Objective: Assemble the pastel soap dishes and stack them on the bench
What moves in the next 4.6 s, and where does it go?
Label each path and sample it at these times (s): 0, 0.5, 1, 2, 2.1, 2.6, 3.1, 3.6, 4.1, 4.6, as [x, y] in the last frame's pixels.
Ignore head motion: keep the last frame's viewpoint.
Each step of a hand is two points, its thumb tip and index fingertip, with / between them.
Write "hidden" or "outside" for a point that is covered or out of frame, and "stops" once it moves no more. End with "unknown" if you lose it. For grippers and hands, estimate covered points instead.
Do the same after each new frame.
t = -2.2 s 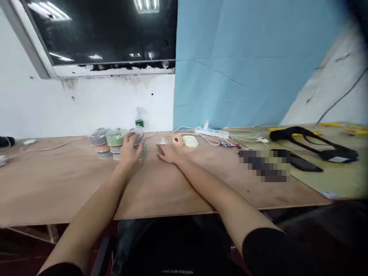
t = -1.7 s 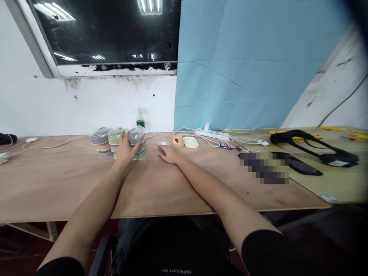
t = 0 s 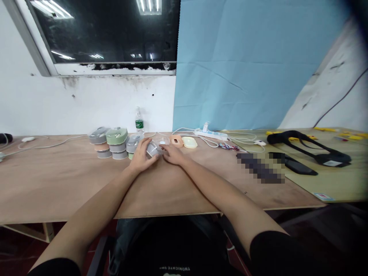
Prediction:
clear soap dish lid: [156, 145] [157, 143] [159, 141] [162, 141] stops
left hand: [156, 156]/[152, 139] [152, 149]/[149, 138] [151, 148]/[148, 139] [152, 149]/[152, 141] [152, 148]/[152, 141] [152, 149]/[151, 141] [152, 149]/[152, 142] [156, 152]/[152, 141] stops
right hand: [165, 155]/[159, 145] [159, 156]/[157, 149] [162, 149]/[161, 150] [166, 144]/[167, 140] [166, 144]/[166, 141] [166, 145]/[164, 143] [164, 144]/[163, 144] [163, 145]/[162, 142] [162, 153]/[162, 153] [164, 157]/[165, 152]

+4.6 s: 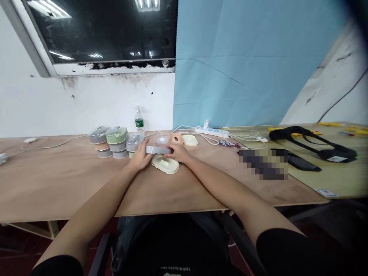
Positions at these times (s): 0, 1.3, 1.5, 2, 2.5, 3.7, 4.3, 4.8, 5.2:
gray soap dish body: [158, 150] [176, 137] stops
cream soap dish tray: [165, 164] [166, 165] [166, 164] [166, 164] [166, 164] [157, 141] [195, 134] [192, 136] [190, 137]
left hand: [153, 152]/[150, 139] [159, 156]/[159, 152] [160, 157]/[159, 154] [159, 158]/[159, 156] [160, 158]/[160, 156] [152, 147]/[148, 139] [144, 146]/[140, 139] stops
right hand: [164, 156]/[165, 150] [180, 140]/[181, 143] [182, 141]/[183, 137] [180, 141]/[180, 138] [181, 141]/[181, 138] [169, 145]/[167, 140] [199, 137]/[204, 133] unknown

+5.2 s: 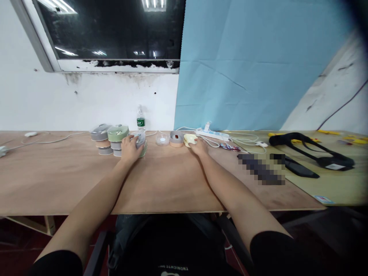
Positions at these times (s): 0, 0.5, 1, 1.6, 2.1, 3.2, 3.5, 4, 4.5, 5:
gray soap dish body: [138, 140] [138, 141] [140, 141] [158, 150] [158, 150] stops
clear soap dish lid: [139, 135] [139, 136] [141, 137] [159, 144] [160, 145] [164, 132] [161, 131] [161, 137] stops
left hand: [143, 145]/[138, 137] [144, 146]/[138, 136] [147, 147]/[141, 138] [161, 159]/[160, 145] [160, 157]/[159, 144] [159, 156]/[150, 137] [160, 161]/[159, 154] [160, 165]/[158, 153] stops
right hand: [190, 143]/[195, 140] [190, 145]/[191, 144] [190, 142]/[194, 139] [165, 151]/[164, 141] [165, 154]/[163, 141] [170, 138]/[172, 133] [166, 135]/[169, 128] [165, 135]/[163, 138] [166, 140]/[164, 136] [166, 140]/[165, 136]

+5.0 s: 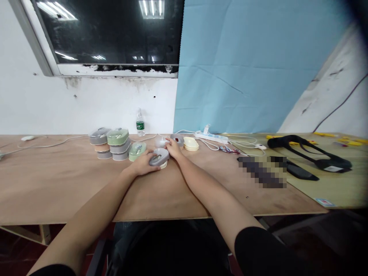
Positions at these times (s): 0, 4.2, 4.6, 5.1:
gray soap dish body: [159, 157] [155, 144] [155, 140] [172, 130]
cream soap dish tray: [163, 165] [191, 140] [194, 141] [194, 141]
left hand: [160, 168]/[158, 155] [156, 154]/[152, 147] [149, 145]/[154, 146] [156, 152]/[155, 145]
right hand: [166, 143]/[165, 139] [199, 143]/[200, 139] [158, 158]/[159, 148] [174, 143]/[171, 138]

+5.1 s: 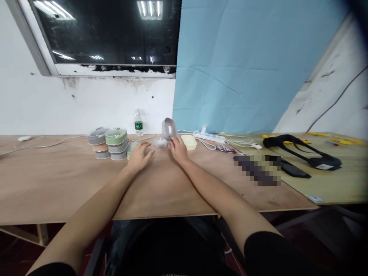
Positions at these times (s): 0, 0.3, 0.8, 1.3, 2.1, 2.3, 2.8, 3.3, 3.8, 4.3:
gray soap dish body: [170, 130] [178, 134] [174, 137] stops
green soap dish body: [132, 150] [137, 150] [148, 156] [149, 156] stops
clear soap dish lid: [133, 146] [138, 145] [150, 150] [150, 151] [152, 151] [153, 151] [153, 151] [152, 143] [159, 140] [159, 141]
left hand: [154, 151]/[152, 145] [149, 156]/[144, 148] [156, 156]/[153, 151] [155, 160]/[148, 149] [157, 161]/[151, 150] [158, 161]/[152, 149] [158, 161]/[152, 150] [143, 143]/[144, 136] [158, 157]/[152, 150] [160, 165]/[153, 154]
right hand: [171, 142]/[169, 137] [179, 141]/[177, 135] [176, 143]/[174, 136] [177, 143]/[177, 136] [179, 139]/[178, 139] [178, 139]/[178, 139] [179, 139]/[179, 138] [149, 155]/[149, 145] [160, 138]/[157, 136] [163, 141]/[160, 140]

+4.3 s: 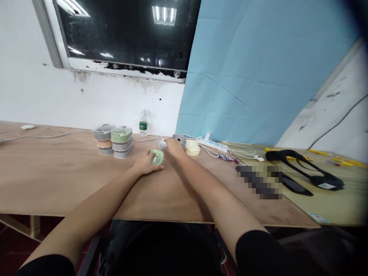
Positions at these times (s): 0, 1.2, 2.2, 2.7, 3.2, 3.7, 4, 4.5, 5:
green soap dish body: [156, 157] hidden [156, 142] [156, 143] [154, 141] [186, 133] [183, 138] stops
cream soap dish tray: hidden [167, 135] [194, 142] [194, 143] [197, 143] stops
green soap dish body: [121, 136] [121, 136] [121, 136] [121, 136] [121, 136] [121, 136] [123, 134] [126, 136] [161, 159]
clear soap dish lid: [121, 130] [121, 130] [121, 130] [121, 130] [121, 130] [121, 130] [124, 129] [126, 132] [161, 155]
right hand: [168, 143]/[164, 142] [170, 147]/[168, 147] [197, 149]/[196, 148] [193, 148]/[194, 149] [158, 160]/[156, 153] [187, 142]/[185, 136] [188, 144]/[184, 139] [180, 146]/[178, 141] [168, 155]/[165, 147]

